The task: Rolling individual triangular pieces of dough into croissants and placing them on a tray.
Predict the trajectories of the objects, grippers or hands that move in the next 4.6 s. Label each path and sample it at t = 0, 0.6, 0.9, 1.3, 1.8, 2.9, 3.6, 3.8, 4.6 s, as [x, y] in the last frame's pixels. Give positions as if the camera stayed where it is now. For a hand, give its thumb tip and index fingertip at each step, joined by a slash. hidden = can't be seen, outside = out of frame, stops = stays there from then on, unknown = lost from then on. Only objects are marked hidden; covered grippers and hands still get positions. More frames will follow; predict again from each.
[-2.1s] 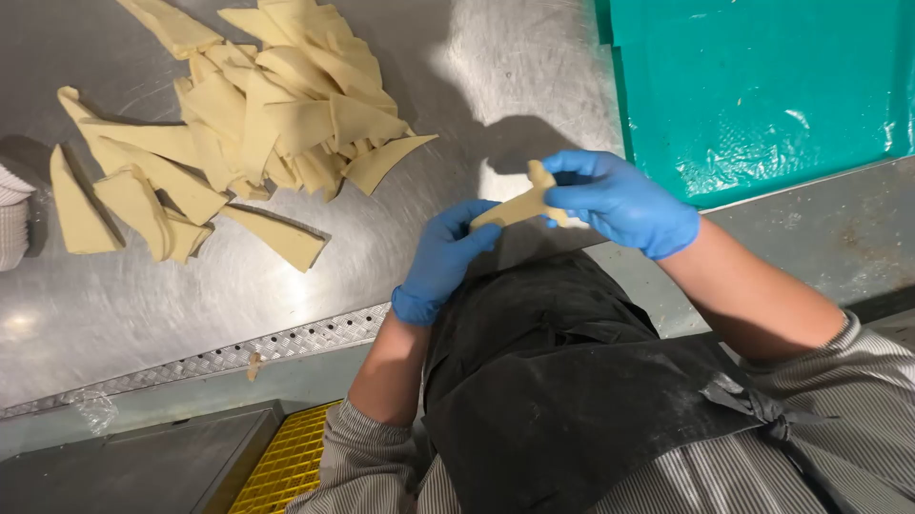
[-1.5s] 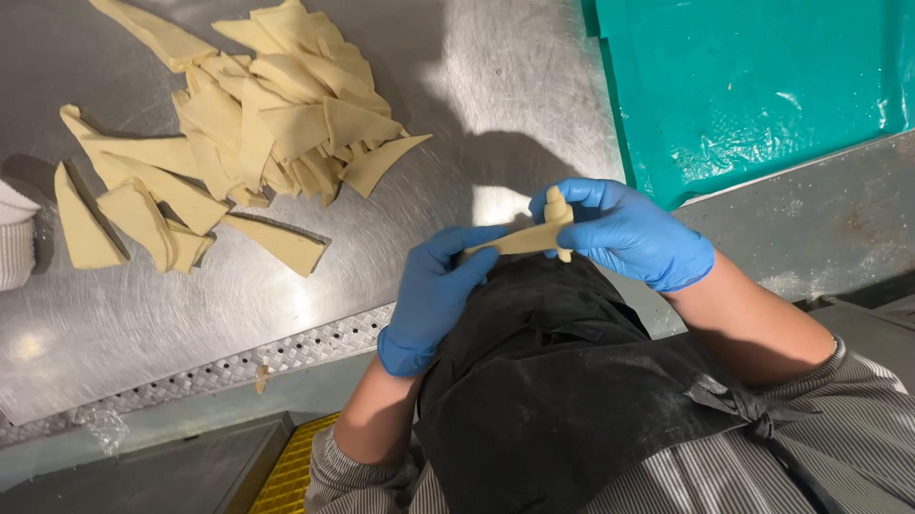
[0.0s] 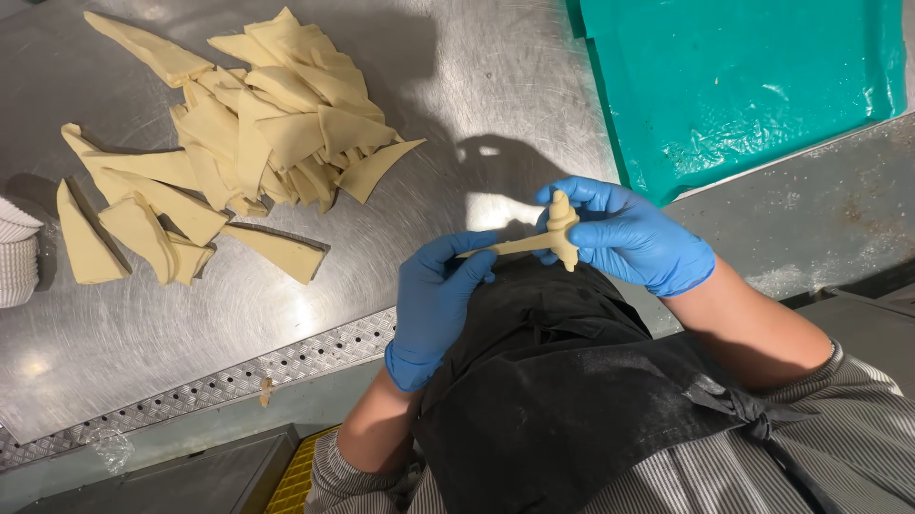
croissant dough piece: [555, 234] [558, 234] [556, 230] [567, 211] [584, 208] outside outside hidden hidden
croissant dough piece: [352, 131] [352, 131] [352, 131] [352, 131] [352, 131] [352, 131] [170, 154] [169, 168] [401, 156]
left hand: [488, 258]/[490, 239] [492, 252]/[496, 235] [507, 243]/[513, 225] [512, 239]/[518, 219] [524, 227]/[536, 212] [488, 130]/[454, 106] [299, 166]/[292, 148] [282, 189]/[283, 176] [439, 226]/[427, 203]
right hand: [572, 238]/[545, 203] [561, 241]/[534, 206] [558, 238]/[531, 197] [568, 214]/[533, 186] [583, 206]/[551, 187] outside [595, 41]/[597, 20] [540, 129]/[542, 101] [446, 174]/[431, 166]

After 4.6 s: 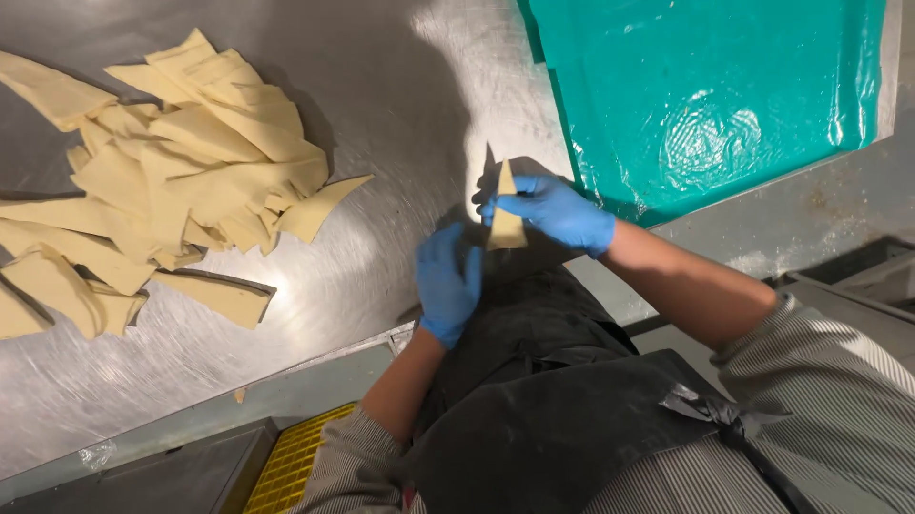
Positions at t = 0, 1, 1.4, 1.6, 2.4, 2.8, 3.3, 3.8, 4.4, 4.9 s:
croissant dough piece: [506, 211] [482, 129] [488, 161] [494, 178] [493, 185] [486, 180] [467, 167] [521, 284] [620, 410] [666, 386]
left hand: [484, 247]/[470, 224] [550, 274]/[539, 215] [525, 262]/[520, 223] [500, 254]/[496, 233] [507, 259]/[499, 222] [500, 254]/[495, 216] [452, 263]/[421, 229] [491, 271]/[490, 246] [526, 353]/[532, 325] [540, 350]/[544, 326]
right hand: [499, 201]/[480, 190] [451, 49]/[454, 46] [497, 111]/[498, 91] [522, 261]/[517, 239] [514, 267]/[508, 227] [509, 253]/[501, 214] [490, 222]/[472, 195] [544, 247]/[523, 225] [597, 339]/[559, 300] [633, 314]/[606, 275]

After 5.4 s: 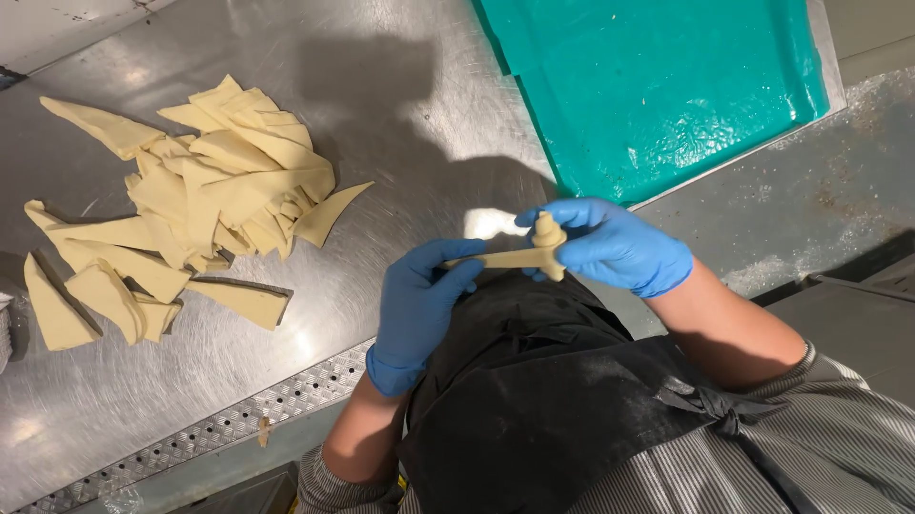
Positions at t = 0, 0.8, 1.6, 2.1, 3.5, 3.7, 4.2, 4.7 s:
croissant dough piece: [542, 250] [611, 241] [647, 226] [638, 190] outside outside outside outside
left hand: [478, 267]/[481, 249] [556, 259]/[557, 241] [608, 244]/[602, 231] [609, 205]/[614, 187] [463, 123]/[424, 107] stops
right hand: [559, 260]/[528, 228] [631, 253]/[594, 222] [676, 234]/[627, 207] [661, 181]/[621, 160] outside outside outside outside

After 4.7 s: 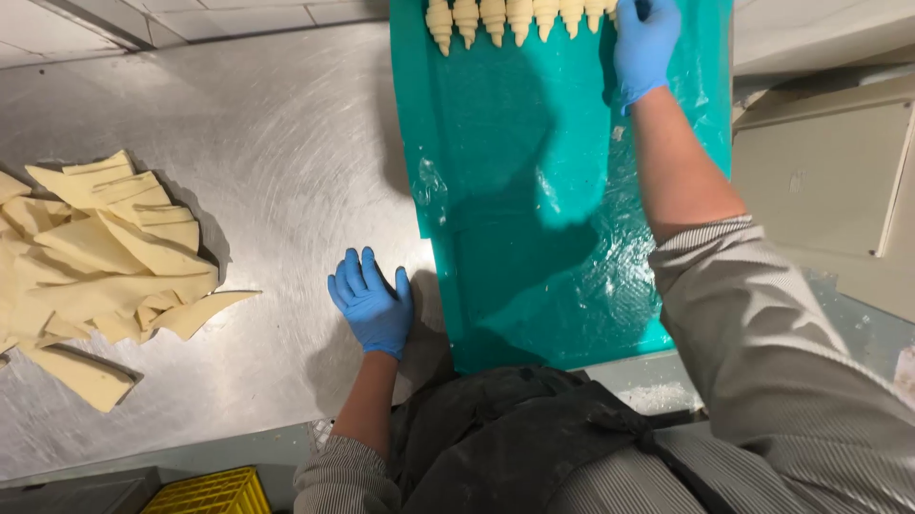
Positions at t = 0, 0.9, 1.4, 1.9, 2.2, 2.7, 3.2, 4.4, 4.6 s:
croissant dough piece: [103, 298] [123, 281] [334, 342] [363, 312] [361, 296] [358, 271] [365, 260] [362, 283] [363, 279]
left hand: [400, 269]/[364, 251] [119, 345]/[119, 309] [285, 383]/[296, 353] [333, 386]/[322, 357] [371, 391]/[361, 336] [376, 391]/[365, 333] [375, 395]/[365, 337] [351, 385]/[349, 356] [354, 369]/[346, 334]
right hand: outside [491, 308]/[489, 302] [316, 357]/[315, 353] [324, 324]/[322, 311] [325, 323]/[326, 312] [305, 263]/[310, 257] [322, 190]/[327, 185] [359, 388]/[350, 356] [359, 370]/[349, 335]

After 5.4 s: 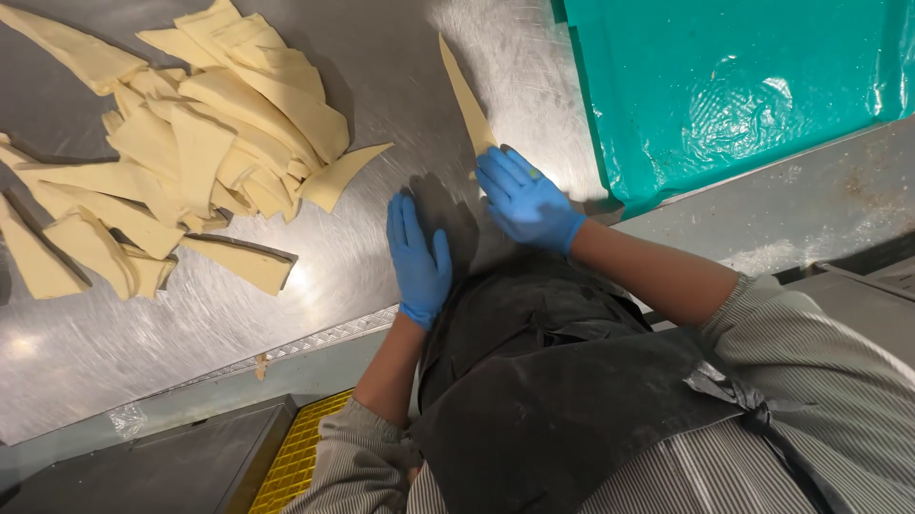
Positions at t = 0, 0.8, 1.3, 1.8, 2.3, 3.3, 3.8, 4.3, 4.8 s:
croissant dough piece: [476, 121] [492, 222] [518, 289] [544, 307] [604, 319] [675, 313] [675, 309] [673, 305] [660, 292]
left hand: [439, 233]/[407, 199] [462, 231]/[472, 204] [456, 313]/[463, 292] [468, 335]/[471, 311] [542, 339]/[542, 313] [614, 335]/[613, 314] [632, 324]/[628, 308] [630, 319]/[630, 305] [632, 311]/[630, 266]
right hand: [491, 204]/[479, 170] [511, 207]/[491, 204] [546, 291]/[516, 261] [577, 308]/[544, 273] [633, 330]/[590, 293] [701, 327]/[646, 290] [717, 330]/[654, 285] [705, 320]/[646, 280] [688, 294]/[636, 269]

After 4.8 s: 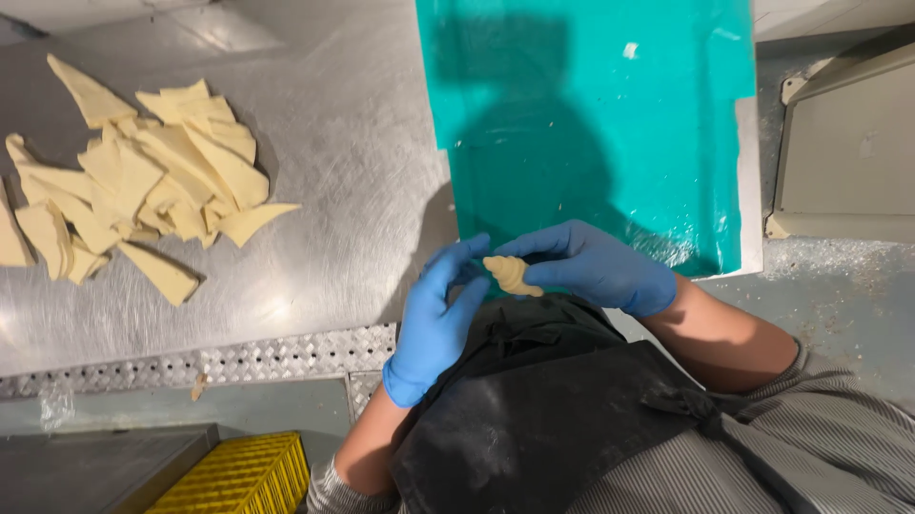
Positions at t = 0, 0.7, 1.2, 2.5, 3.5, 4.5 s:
croissant dough piece: [510, 276] outside hidden hidden hidden hidden
curved dough triangle: [252, 221] [252, 221] [252, 221] [415, 236] [409, 199] [415, 215]
left hand: [483, 285]/[481, 243] [406, 249]/[389, 227] [337, 232]/[317, 221] [344, 247]/[346, 235] [411, 295]/[407, 243] [381, 254]/[377, 248]
right hand: [527, 275]/[496, 257] outside unknown

